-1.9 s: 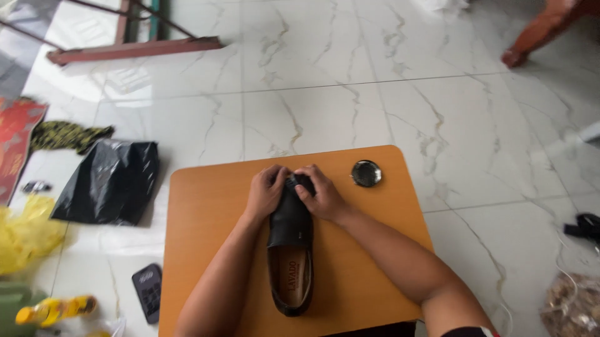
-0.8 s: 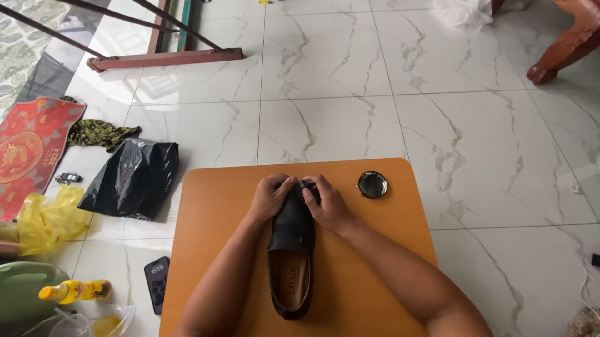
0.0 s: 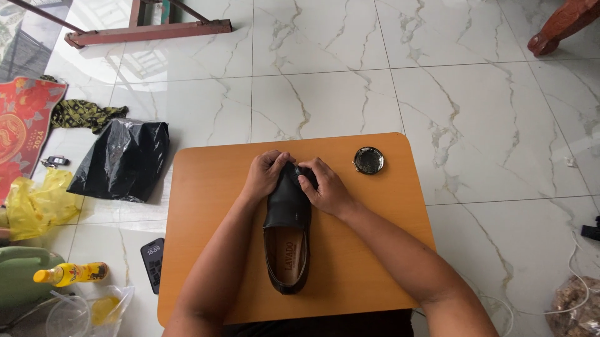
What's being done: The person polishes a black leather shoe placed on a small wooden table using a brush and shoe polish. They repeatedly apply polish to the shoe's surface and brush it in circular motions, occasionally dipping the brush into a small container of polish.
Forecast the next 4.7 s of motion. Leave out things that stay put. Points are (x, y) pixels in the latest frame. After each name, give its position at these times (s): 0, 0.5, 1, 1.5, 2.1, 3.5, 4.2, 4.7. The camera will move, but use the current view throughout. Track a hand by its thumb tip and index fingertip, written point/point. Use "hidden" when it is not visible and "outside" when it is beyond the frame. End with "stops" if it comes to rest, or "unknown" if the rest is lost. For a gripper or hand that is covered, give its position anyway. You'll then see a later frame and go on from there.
black shoe brush: (306, 176) (310, 210) (317, 209) (319, 193) (316, 185) (314, 179) stops
left hand: (289, 150)/(293, 161) (290, 150)/(296, 162) (277, 149)/(288, 165) (281, 149)/(289, 162) (273, 154)/(285, 163) (276, 151)/(287, 160) stops
right hand: (300, 177)/(298, 165) (302, 215)/(300, 201) (308, 211)/(305, 198) (312, 192)/(311, 182) (561, 135)/(541, 108) (310, 183)/(308, 162) stops

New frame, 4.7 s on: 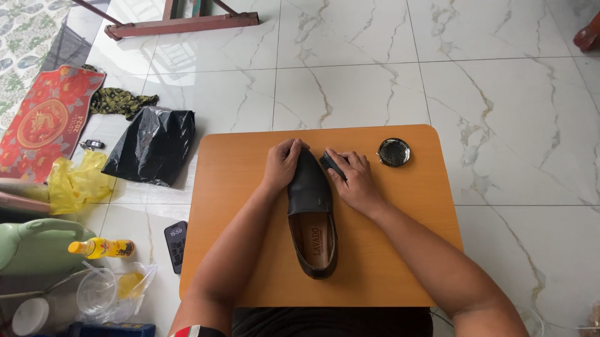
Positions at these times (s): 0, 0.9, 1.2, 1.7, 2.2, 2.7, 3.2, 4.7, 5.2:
black leather shoe: (310, 212) (316, 215) (326, 221) (304, 190) (298, 188) (298, 187) (301, 192) (295, 220) (283, 198)
black shoe brush: (333, 167) (322, 160) (330, 155) (328, 174) (330, 169) (330, 169) (330, 169) (317, 163) (312, 178)
left hand: (298, 136)/(308, 146) (308, 146)/(306, 160) (312, 149)/(316, 165) (274, 128)/(282, 139) (269, 132)/(266, 149) (269, 130)/(269, 146) (277, 137)/(279, 144) (301, 151)/(309, 161) (260, 125)/(271, 136)
right hand: (329, 172)/(327, 151) (323, 164)/(318, 144) (336, 156)/(327, 137) (325, 178)/(321, 159) (261, 314)/(268, 329) outside outside (317, 170)/(309, 146) (312, 183)/(304, 157)

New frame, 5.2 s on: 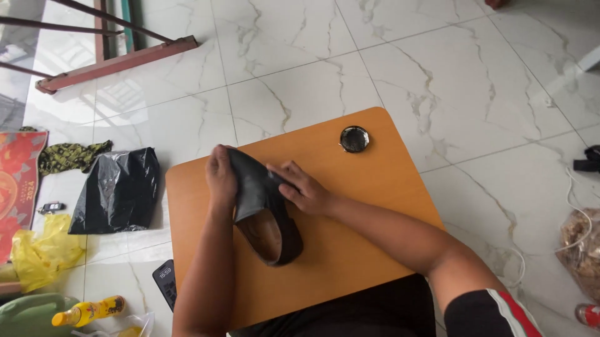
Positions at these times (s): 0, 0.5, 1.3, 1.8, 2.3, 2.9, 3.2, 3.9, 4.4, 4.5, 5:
black leather shoe: (260, 208) (239, 186) (271, 196) (270, 191) (242, 174) (293, 217) (297, 217) (302, 218) (283, 222) (282, 222) (280, 216)
black shoe brush: (281, 182) (285, 192) (291, 172) (294, 170) (303, 160) (300, 155) (297, 155) (297, 160) stops
left hand: (219, 144)/(233, 152) (173, 143)/(189, 158) (258, 161)/(270, 168) (245, 152)/(263, 166) (214, 148)/(230, 162) (274, 179)/(262, 185) (276, 161)/(281, 149) (272, 165)/(278, 156) (260, 162)/(270, 153) stops
right hand: (282, 186)/(268, 163) (285, 198)/(271, 175) (290, 174)/(280, 159) (299, 167)/(285, 159) (309, 154)/(298, 138) (305, 153)/(296, 139) (299, 161)/(292, 140) (301, 161)/(291, 145) (305, 165)/(298, 144) (301, 173)/(293, 149) (295, 167)/(289, 146)

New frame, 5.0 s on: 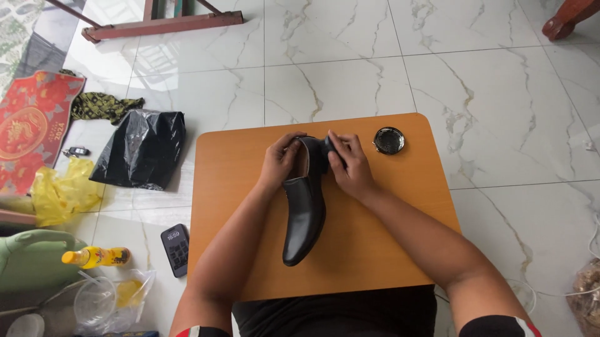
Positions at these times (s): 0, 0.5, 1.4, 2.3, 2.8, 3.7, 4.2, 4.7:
black leather shoe: (305, 199) (303, 204) (280, 210) (288, 210) (289, 210) stops
black shoe brush: (333, 151) (332, 164) (329, 167) (332, 151) (330, 150) stops
left hand: (298, 142)/(305, 133) (299, 143)/(305, 135) (302, 152)/(313, 147) (304, 155)/(313, 148) (308, 156)/(311, 152) (308, 156)/(304, 153) stops
right hand: (331, 154)/(329, 132) (324, 173)/(319, 149) (324, 172)/(315, 152) (327, 148)/(321, 136) stops

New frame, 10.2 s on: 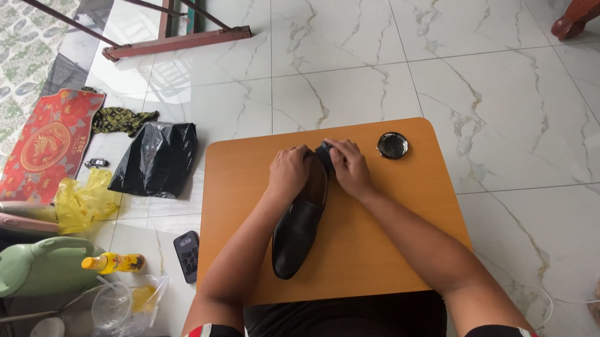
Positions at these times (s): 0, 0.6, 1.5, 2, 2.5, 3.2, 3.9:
black leather shoe: (300, 216) (299, 217) (297, 217) (297, 218) (304, 214) (307, 206) (288, 194)
black shoe brush: (327, 156) (328, 159) (333, 152) (328, 151) (324, 152) (320, 161) (310, 189)
left hand: (306, 160)/(307, 156) (308, 161)/(307, 157) (309, 160)/(309, 156) (310, 161)/(309, 159) (302, 158)/(304, 154) (295, 149)/(301, 134) (290, 144)/(296, 135)
right hand: (333, 149)/(325, 141) (332, 155)/(322, 141) (331, 155)/(330, 134) (324, 149)/(324, 135) (328, 149)/(323, 133) (322, 165)/(316, 142) (303, 203)/(294, 180)

